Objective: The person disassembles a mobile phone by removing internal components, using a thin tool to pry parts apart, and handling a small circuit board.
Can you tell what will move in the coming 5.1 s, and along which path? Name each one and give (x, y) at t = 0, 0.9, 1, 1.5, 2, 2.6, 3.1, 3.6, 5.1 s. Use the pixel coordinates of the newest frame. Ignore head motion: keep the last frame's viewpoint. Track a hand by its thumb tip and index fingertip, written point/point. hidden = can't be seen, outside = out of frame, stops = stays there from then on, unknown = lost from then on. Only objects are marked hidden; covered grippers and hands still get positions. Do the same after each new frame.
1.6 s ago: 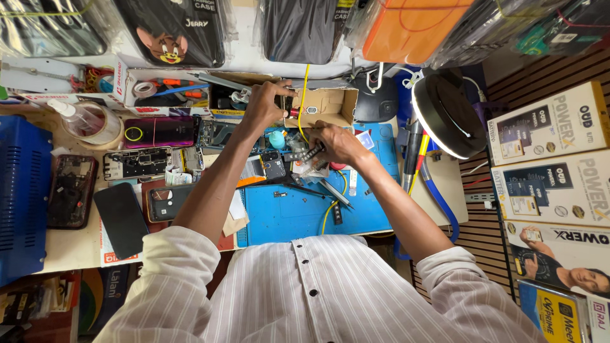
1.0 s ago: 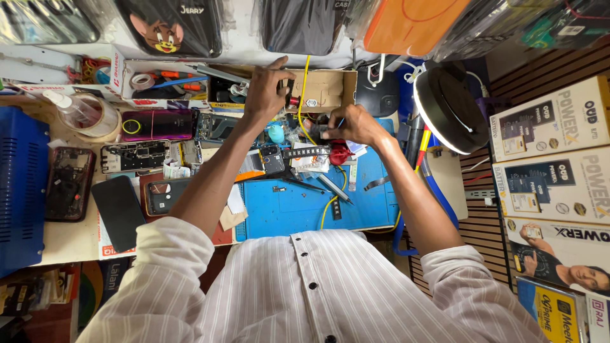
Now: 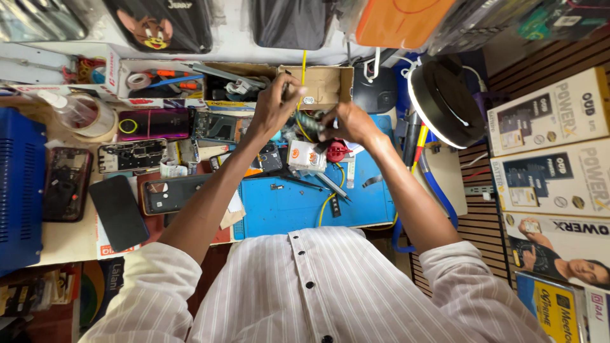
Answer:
bunch of small dark phone parts: (287, 92) (292, 108) (304, 119) hidden hidden (293, 120) (284, 105) hidden hidden
white packet with orange logos: (306, 156) (306, 156) (306, 156) (306, 156) (306, 156) (306, 156) (303, 157) (313, 126) (285, 103)
small silver strip of connectors: hidden hidden hidden hidden (309, 141) (315, 127) hidden hidden hidden
left hand: (307, 87)/(295, 83) (308, 114)/(304, 106) (317, 118)/(310, 118) (306, 117)/(303, 98) (310, 118)/(317, 140) (314, 122)/(312, 125) (292, 102)/(301, 109) (325, 119)/(313, 113) (290, 100)/(293, 103)
right hand: (323, 139)/(324, 125) (325, 128)/(328, 121) (323, 130)/(322, 126) (310, 155)/(309, 154) (328, 136)/(326, 132) (331, 140)/(331, 130) (313, 169)/(306, 136) (324, 131)/(324, 130) (301, 158)/(299, 138)

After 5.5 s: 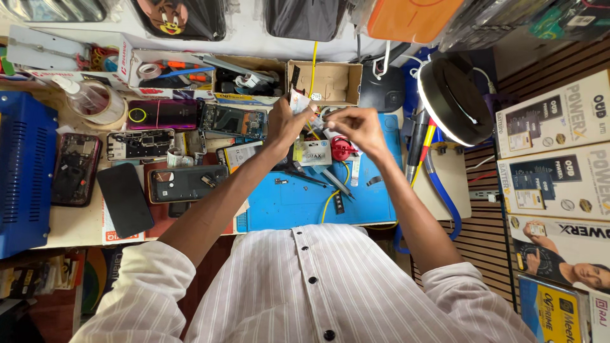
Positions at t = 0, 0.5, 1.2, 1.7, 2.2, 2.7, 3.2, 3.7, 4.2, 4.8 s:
white packet with orange logos: (299, 102) (315, 118) (313, 115) (310, 111) (309, 111) (310, 109) (308, 109) (307, 110) stops
small clear plastic parts bag: (322, 122) (338, 122) (337, 121) (330, 122) (323, 114) (326, 117) (327, 114) (325, 117) stops
left hand: (316, 106)/(307, 110) (333, 137)/(328, 130) (328, 131)/(326, 123) (326, 119)/(325, 118) (329, 119)/(324, 118) (332, 114)/(326, 116) (327, 112)/(325, 113) (326, 113)/(322, 117) stops
right hand: (330, 127)/(330, 120) (347, 121)/(346, 108) (345, 120)/(343, 106) (341, 130)/(349, 121) (333, 126)/(341, 122) (337, 124)/(344, 121) (335, 128)/(337, 120) stops

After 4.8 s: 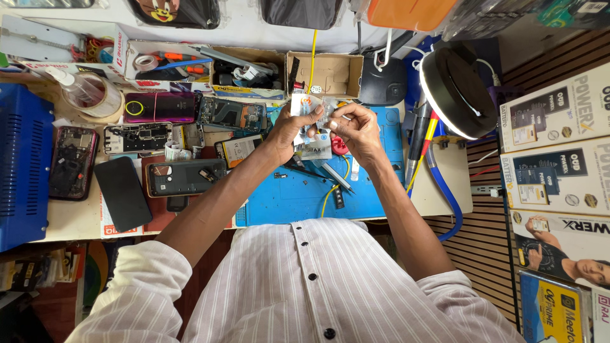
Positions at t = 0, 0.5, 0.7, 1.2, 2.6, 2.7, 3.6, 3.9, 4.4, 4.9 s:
white packet with orange logos: (302, 106) (294, 102) (287, 94) (287, 97) (291, 93) (285, 88) (282, 92) (292, 92) (284, 101) hidden
small clear plastic parts bag: (322, 111) (308, 109) (297, 108) (294, 117) (304, 112) (295, 107) hidden hidden hidden hidden
small yellow packet: (299, 148) (299, 148) (299, 148) (299, 148) (299, 148) (299, 148) (318, 107) (313, 89) (294, 95) (285, 90)
white and blue MAAX packet: (316, 149) (316, 149) (316, 149) (315, 149) (316, 147) (316, 147) (316, 147) (316, 147) (311, 146) (323, 109)
left hand: (324, 111)/(320, 111) (314, 106)/(313, 101) (300, 94)/(305, 92) (299, 107)/(304, 96) (305, 95)/(311, 85) (297, 89)/(305, 80) (301, 95)/(301, 93) (311, 94)/(310, 93) (294, 83)/(301, 91) (301, 90)/(304, 91)
right hand: (332, 124)/(335, 117) (329, 121)/(328, 115) (316, 145)/(315, 133) (326, 143)/(317, 135) (332, 117)/(328, 116) (332, 122)/(327, 120) (335, 105)/(333, 99) (331, 103)/(329, 100) (318, 156)/(312, 140) (338, 109)/(330, 106)

